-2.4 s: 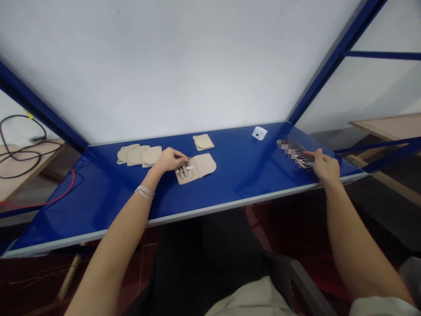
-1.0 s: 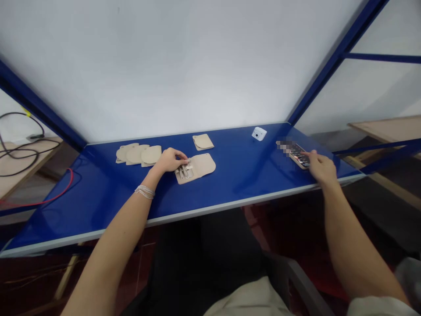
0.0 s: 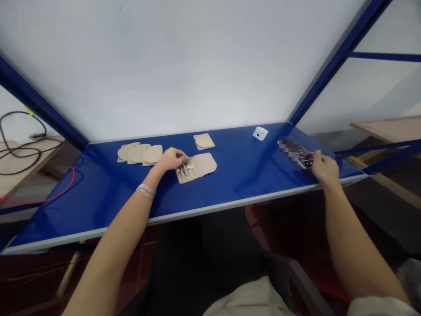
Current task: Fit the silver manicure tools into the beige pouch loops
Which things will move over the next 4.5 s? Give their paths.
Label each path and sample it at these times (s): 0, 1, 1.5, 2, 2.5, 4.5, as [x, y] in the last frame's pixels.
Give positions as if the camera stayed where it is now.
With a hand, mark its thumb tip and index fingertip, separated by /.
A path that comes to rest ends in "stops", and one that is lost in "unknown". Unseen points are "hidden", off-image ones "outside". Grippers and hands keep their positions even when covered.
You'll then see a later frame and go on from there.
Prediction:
right hand: [317, 153]/[309, 156] [320, 153]/[309, 157] [321, 153]/[309, 158] [322, 153]/[311, 156] [322, 153]/[310, 157] [311, 163]/[312, 151]

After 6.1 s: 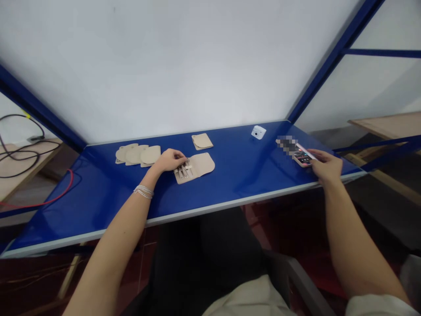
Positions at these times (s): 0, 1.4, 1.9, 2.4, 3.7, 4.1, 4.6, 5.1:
silver nail clipper: [184, 160] [185, 160] [186, 161] [186, 156] [183, 150] stops
left hand: [188, 161]/[186, 162] [188, 161]/[186, 162] [187, 160]/[187, 162] [187, 155]/[187, 157] [186, 151]/[184, 148] stops

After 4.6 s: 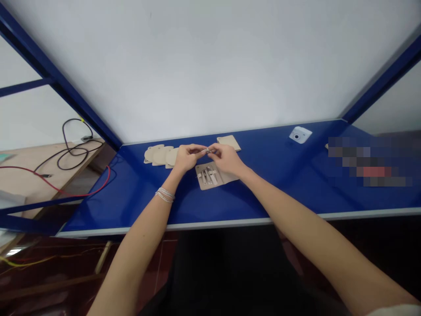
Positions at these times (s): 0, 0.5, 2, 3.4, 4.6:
left hand: [207, 153]/[207, 149] [207, 153]/[206, 151] [208, 147]/[201, 156] [209, 148]/[205, 162] [210, 147]/[206, 158]
right hand: [210, 155]/[206, 153] [210, 154]/[207, 154] [215, 144]/[215, 146] [220, 140]/[222, 143] [211, 142]/[214, 150]

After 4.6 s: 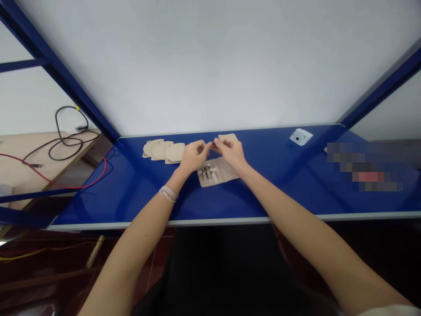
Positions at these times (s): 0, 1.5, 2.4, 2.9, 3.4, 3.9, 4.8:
left hand: [212, 144]/[207, 155] [213, 150]/[209, 152] [215, 153]/[210, 156] [219, 157]/[212, 157] [218, 151]/[216, 148] [207, 139]/[205, 142] [208, 141]/[206, 144]
right hand: [213, 139]/[216, 147] [214, 148]/[213, 144] [217, 150]/[215, 147] [222, 150]/[217, 148] [217, 154]/[213, 149] [213, 159]/[209, 157] [203, 155]/[206, 158]

